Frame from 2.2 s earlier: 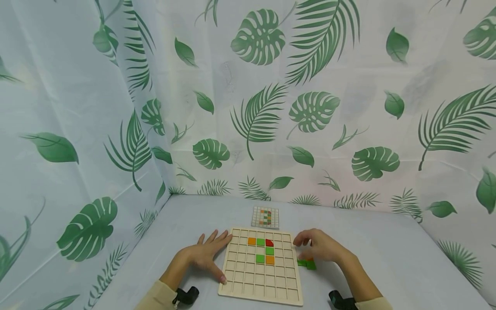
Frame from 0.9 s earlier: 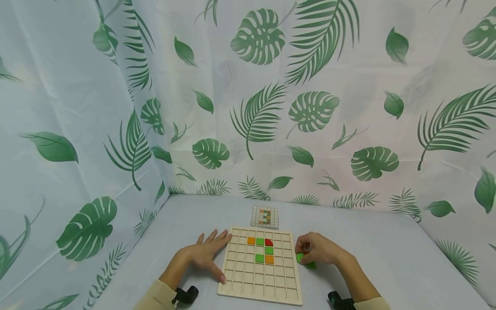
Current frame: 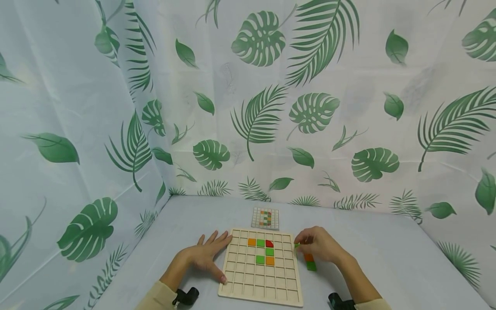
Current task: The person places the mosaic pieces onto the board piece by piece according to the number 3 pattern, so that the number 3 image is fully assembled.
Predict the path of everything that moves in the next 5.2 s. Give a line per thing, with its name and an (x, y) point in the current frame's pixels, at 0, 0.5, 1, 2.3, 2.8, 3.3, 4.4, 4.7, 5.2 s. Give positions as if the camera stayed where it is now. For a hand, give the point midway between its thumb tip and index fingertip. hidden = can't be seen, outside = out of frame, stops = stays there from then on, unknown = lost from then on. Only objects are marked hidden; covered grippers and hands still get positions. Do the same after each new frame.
green square mosaic tile: (297, 245) (294, 242) (288, 246) (273, 251) (270, 254) (271, 260) (270, 269) stops
right hand: (303, 246) (299, 241) (295, 243) (279, 249) (279, 252) (277, 257) (276, 265) (277, 266) (277, 269)

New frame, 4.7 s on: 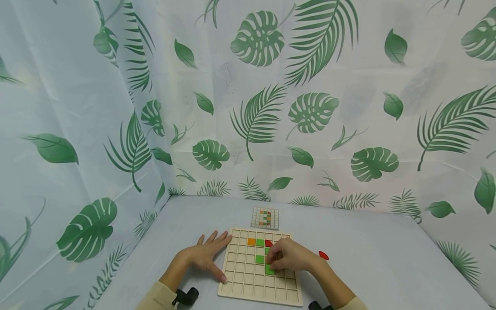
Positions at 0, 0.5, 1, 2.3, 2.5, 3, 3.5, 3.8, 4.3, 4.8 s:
red quarter-circle mosaic tile: (324, 255) (324, 255) (324, 255) (324, 255) (324, 255) (324, 255) (322, 254) (322, 255) (321, 255) (314, 244)
right hand: (277, 266) (277, 269) (277, 270) (296, 235) (303, 235) (318, 246) (326, 255) (328, 256) (327, 255) (320, 246)

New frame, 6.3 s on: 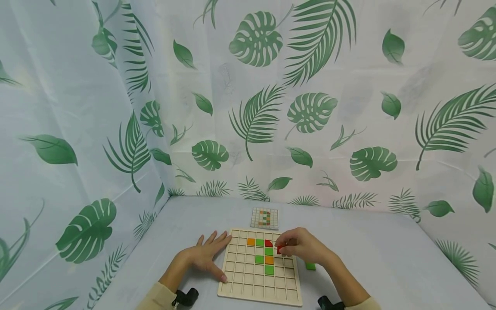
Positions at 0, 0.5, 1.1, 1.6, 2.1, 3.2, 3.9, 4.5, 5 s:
red quarter-circle mosaic tile: (281, 248) (275, 256) (270, 266) (268, 273) (268, 277) stops
right hand: (286, 248) (281, 254) (277, 263) (276, 270) (275, 275) (276, 278) (275, 281) (276, 280) (275, 274)

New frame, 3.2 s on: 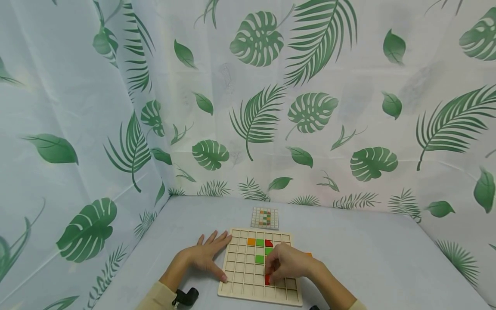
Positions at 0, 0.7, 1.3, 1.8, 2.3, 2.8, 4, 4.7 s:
right hand: (276, 278) (275, 281) (276, 280) (275, 274) (282, 245) (294, 241) (307, 254) (315, 264)

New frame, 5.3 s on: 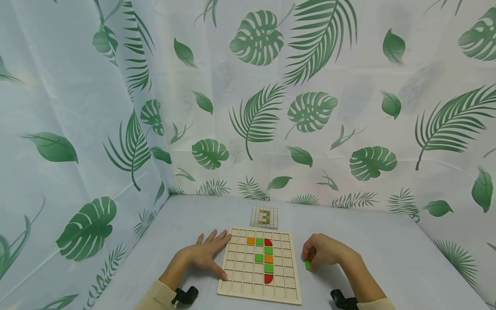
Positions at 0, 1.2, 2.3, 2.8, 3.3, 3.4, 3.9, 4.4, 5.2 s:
green square mosaic tile: (308, 265) (306, 268) (289, 242) (282, 237) (273, 240) (272, 240) (266, 246) (263, 252) (261, 265)
right hand: (316, 265) (312, 266) (296, 240) (288, 235) (280, 239) (279, 240) (274, 246) (270, 253) (268, 267)

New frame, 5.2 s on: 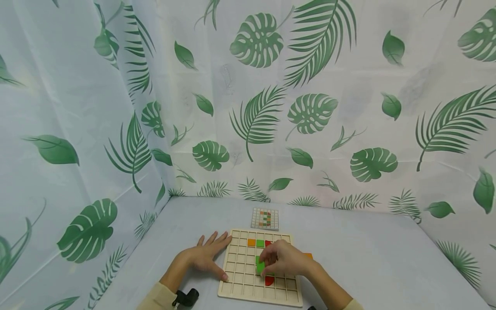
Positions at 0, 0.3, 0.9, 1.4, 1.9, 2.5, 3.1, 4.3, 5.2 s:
green square mosaic tile: (261, 267) (261, 272) (262, 276) (262, 278) stops
right hand: (268, 269) (269, 273) (269, 278) (270, 280) (268, 280) (267, 281) (267, 281) (264, 272) (294, 237)

